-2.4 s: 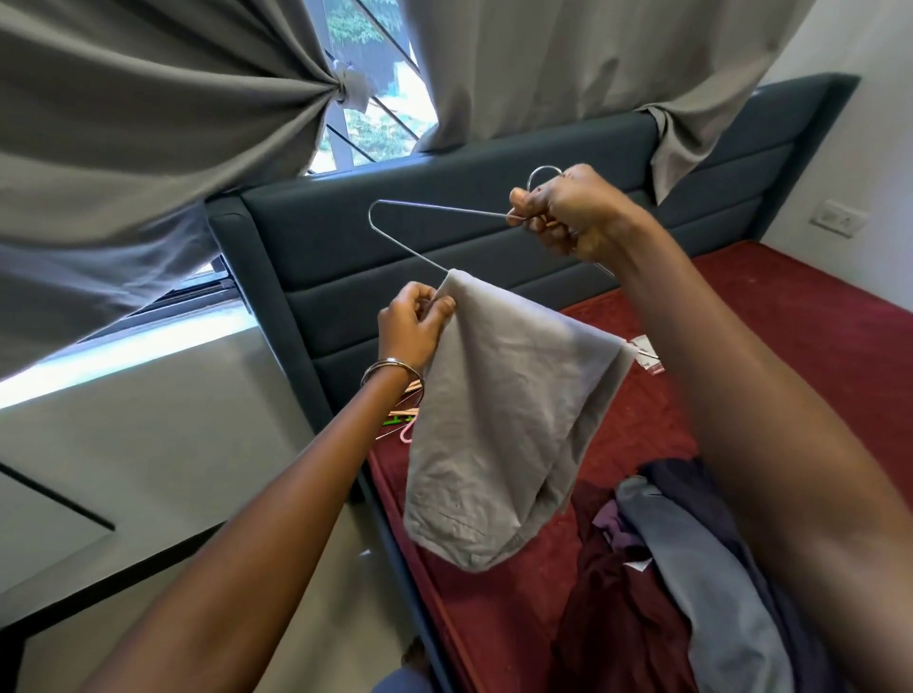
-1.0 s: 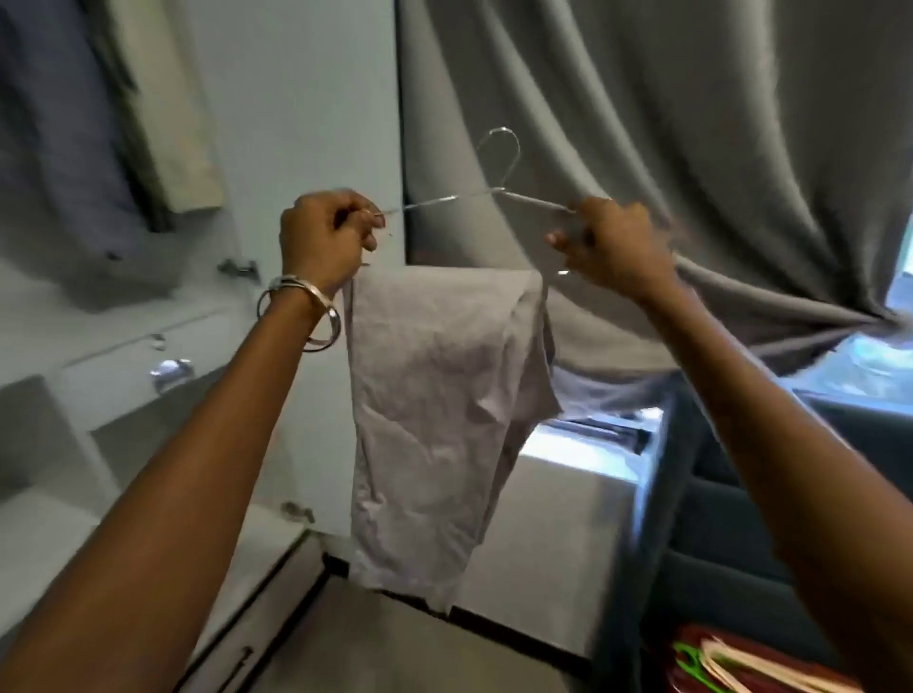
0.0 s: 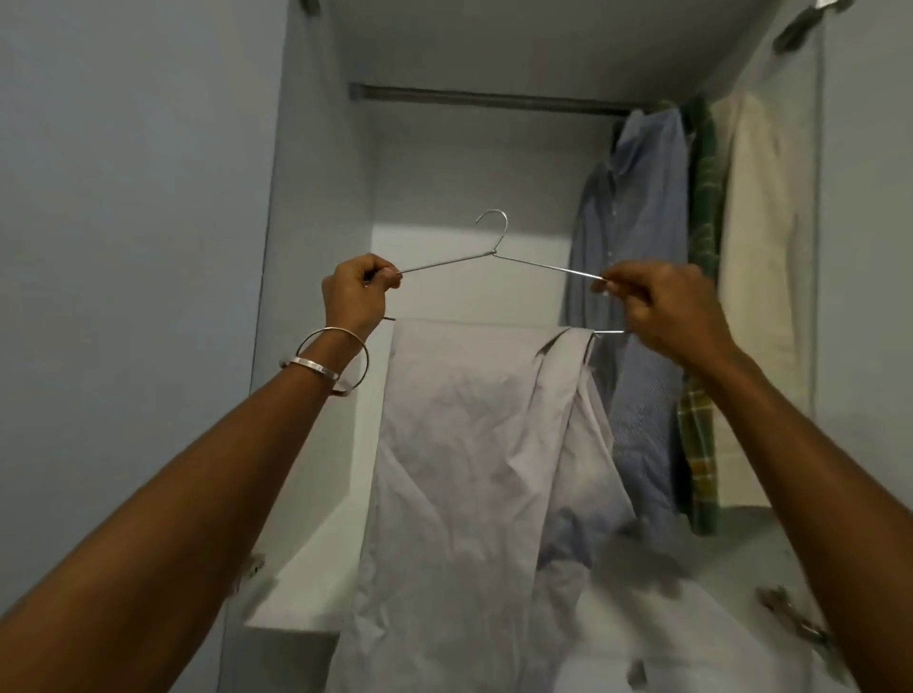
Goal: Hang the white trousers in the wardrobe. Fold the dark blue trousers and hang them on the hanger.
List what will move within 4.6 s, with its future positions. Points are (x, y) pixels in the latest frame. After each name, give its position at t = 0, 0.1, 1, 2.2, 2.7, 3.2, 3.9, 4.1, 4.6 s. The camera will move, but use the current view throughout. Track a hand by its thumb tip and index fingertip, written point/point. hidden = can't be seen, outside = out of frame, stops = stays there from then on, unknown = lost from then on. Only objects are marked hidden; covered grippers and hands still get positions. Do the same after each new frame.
white trousers: (482, 500) (463, 461) (404, 258) (388, 275) (388, 275) hidden hidden hidden hidden
metal wire hanger: (495, 283) (479, 267) (405, 137) (383, 156) hidden hidden hidden hidden hidden
left hand: (389, 273)/(398, 278) (380, 259)/(379, 254) (345, 127)/(346, 122) (368, 182)/(369, 202) (477, 412)/(489, 411) unknown
right hand: (611, 284)/(596, 278) (583, 264)/(568, 255) (445, 119)/(441, 115) (399, 226)/(398, 210) (539, 485)/(530, 471) unknown

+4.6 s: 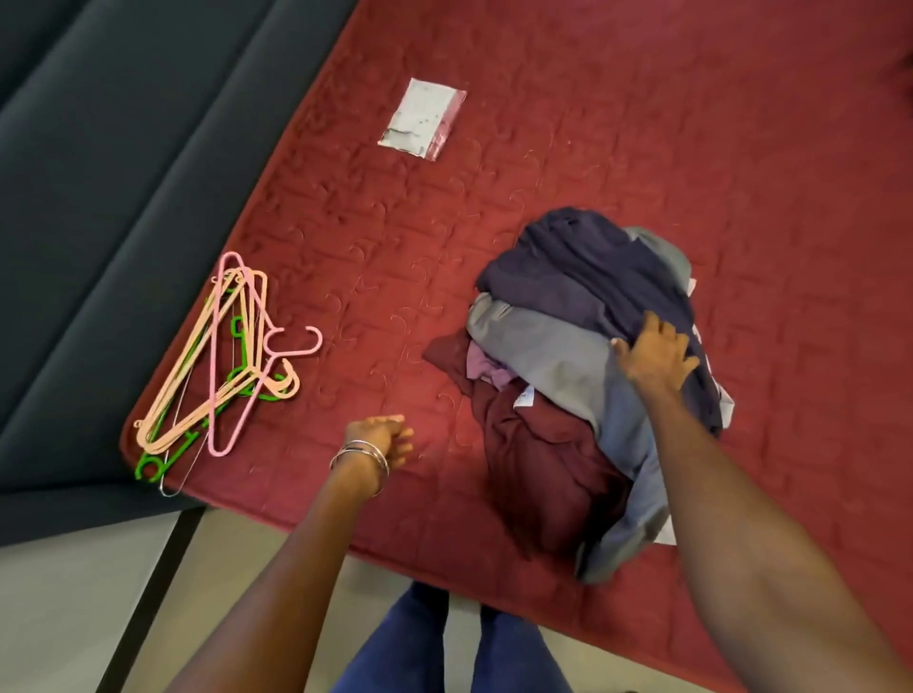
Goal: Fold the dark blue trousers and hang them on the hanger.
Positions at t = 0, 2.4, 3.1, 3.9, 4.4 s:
dark blue trousers: (599, 279) (7, 445) outside outside hidden

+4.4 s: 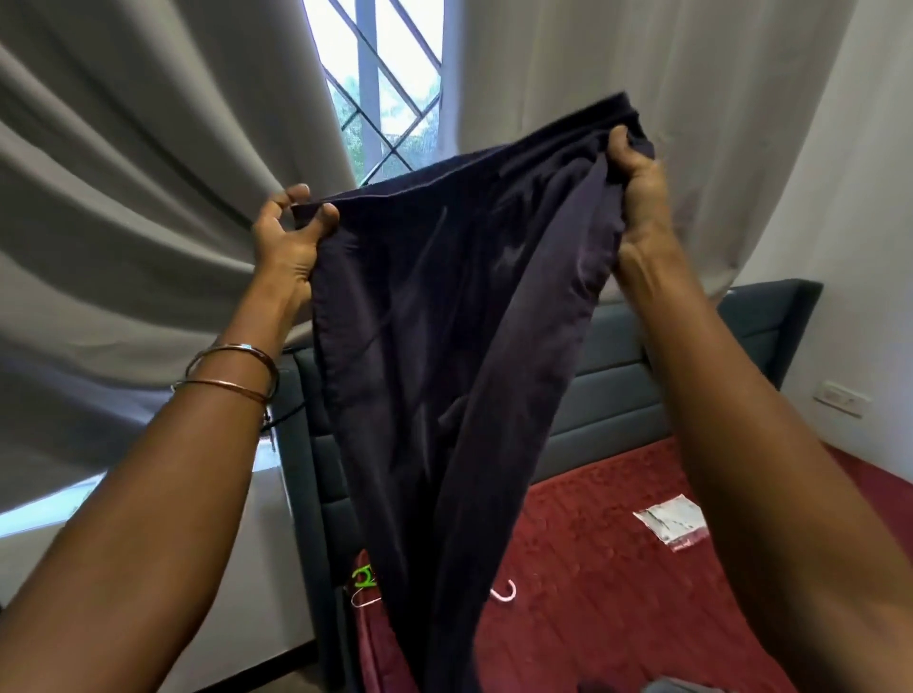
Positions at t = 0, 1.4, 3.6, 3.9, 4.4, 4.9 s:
dark blue trousers: (449, 364) (486, 641) hidden (467, 406) (477, 412) (513, 401)
left hand: (334, 210)/(310, 197) (508, 513)/(507, 518) unknown
right hand: (598, 130)/(573, 145) (506, 513)/(512, 502) (438, 468)/(481, 455) (446, 456)/(450, 460) (457, 491)/(459, 487) (618, 436)/(627, 422)

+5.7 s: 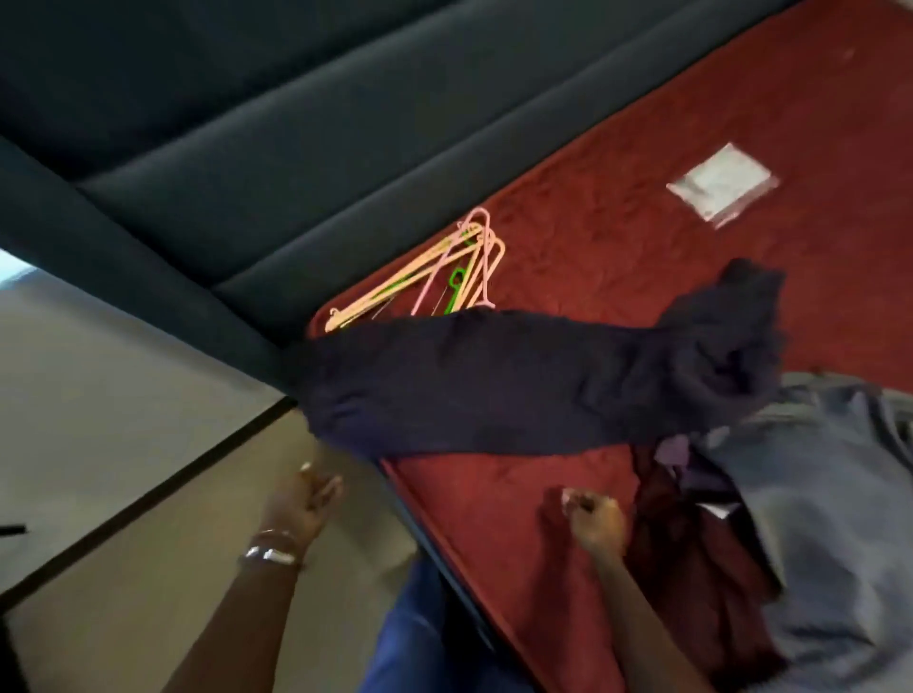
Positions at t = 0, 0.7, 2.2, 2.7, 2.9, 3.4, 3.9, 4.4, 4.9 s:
dark blue trousers: (535, 379) (538, 366) (536, 362) (545, 343) (544, 347) (555, 358) (552, 360) (561, 368) (547, 374)
left hand: (319, 467)/(335, 462) (487, 430)/(498, 380) (589, 431)/(587, 389) (606, 377)/(588, 388) (599, 373)/(589, 375) (612, 406)/(623, 371) (612, 405)/(628, 365) (600, 428)/(615, 390) (507, 366)/(487, 384)
right hand: (567, 499)/(566, 500) (618, 389)/(618, 387) (643, 359)/(652, 366) (725, 326)/(705, 318) (796, 304)/(802, 304) (801, 315)/(812, 284) (779, 318)/(778, 320) (829, 375)/(837, 369) (737, 378)/(736, 360)

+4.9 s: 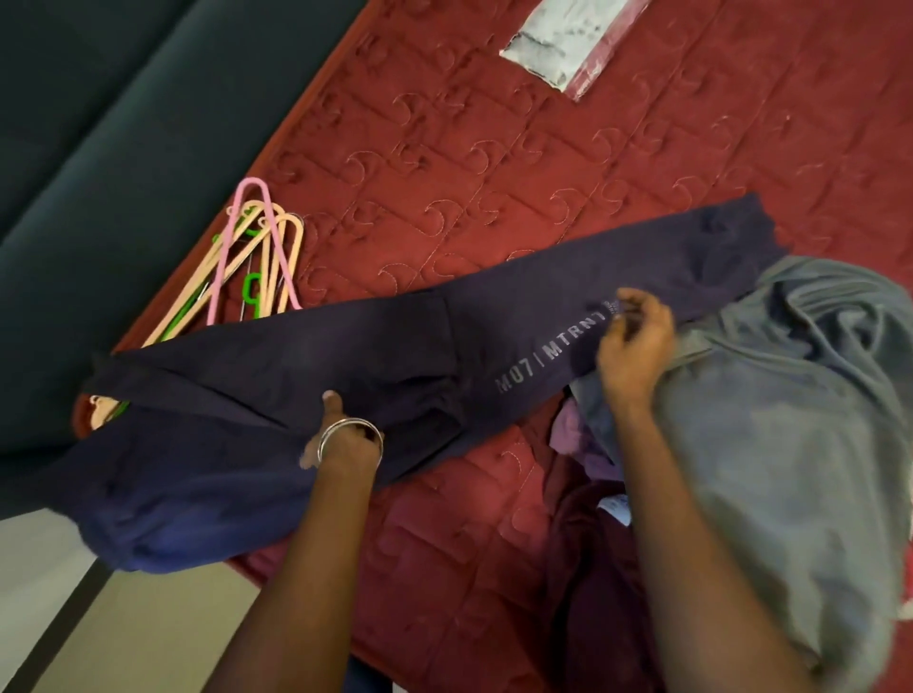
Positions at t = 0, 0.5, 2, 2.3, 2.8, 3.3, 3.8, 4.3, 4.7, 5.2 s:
dark blue trousers: (407, 379) (394, 383) (434, 365) (414, 381) (415, 376) (417, 377) (414, 379) (409, 382) (409, 382) (389, 392)
pink plastic hanger: (253, 257) (253, 257) (253, 257) (253, 257) (253, 257) (253, 257) (253, 257) (253, 257) (253, 257) (254, 222)
left hand: (346, 392)/(337, 416) (271, 387)/(273, 395) (506, 420)/(527, 377) (517, 420)/(512, 390) (491, 450)/(496, 374) (485, 442)/(483, 377) (438, 462)/(467, 404) (299, 431)/(305, 418) (145, 439)/(108, 405) (152, 439)/(147, 420)
right hand: (621, 327)/(618, 300) (534, 370)/(519, 356) (720, 195)/(746, 180) (694, 284)/(693, 277) (728, 285)/(733, 271) (647, 288)/(662, 289) (661, 287)/(666, 281) (495, 330)/(498, 317) (282, 315)/(298, 312) (267, 265)/(253, 250)

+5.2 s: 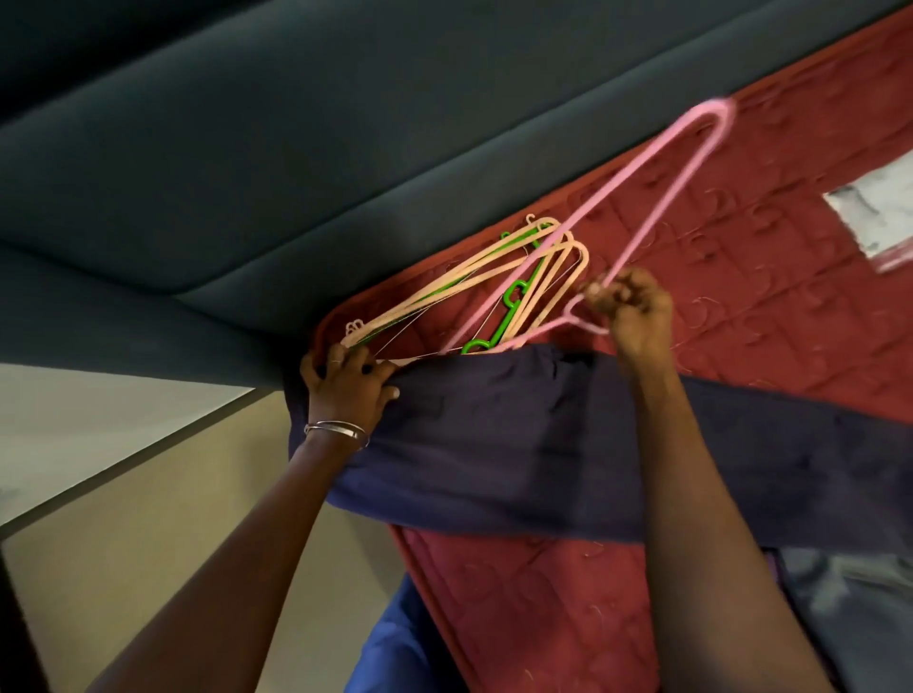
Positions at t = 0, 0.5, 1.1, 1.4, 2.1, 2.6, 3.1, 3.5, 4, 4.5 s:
dark blue trousers: (585, 446) (609, 469) (609, 469) (568, 441) (573, 433) (584, 449) (577, 451) (580, 447) (562, 464) (603, 455)
pink plastic hanger: (592, 257) (507, 315) (271, 482) (203, 518) (271, 484) (354, 475) (415, 474) (440, 478) (660, 504) (740, 504)
left hand: (389, 387)/(387, 366) (452, 446)/(433, 379) (303, 561)/(322, 503) (168, 560)/(186, 564) (241, 525)/(253, 539) (348, 546)/(357, 532) (347, 485)/(290, 467) (354, 484)/(341, 502) (212, 507)/(254, 460) (326, 530)/(303, 524)
right hand: (587, 300)/(600, 289) (537, 356)/(550, 357) (324, 447)/(331, 447) (325, 520)/(352, 450) (441, 487)/(470, 444) (373, 546)/(354, 513) (432, 492)/(430, 484) (478, 481)/(463, 494) (707, 513)/(696, 521) (837, 494)/(815, 507)

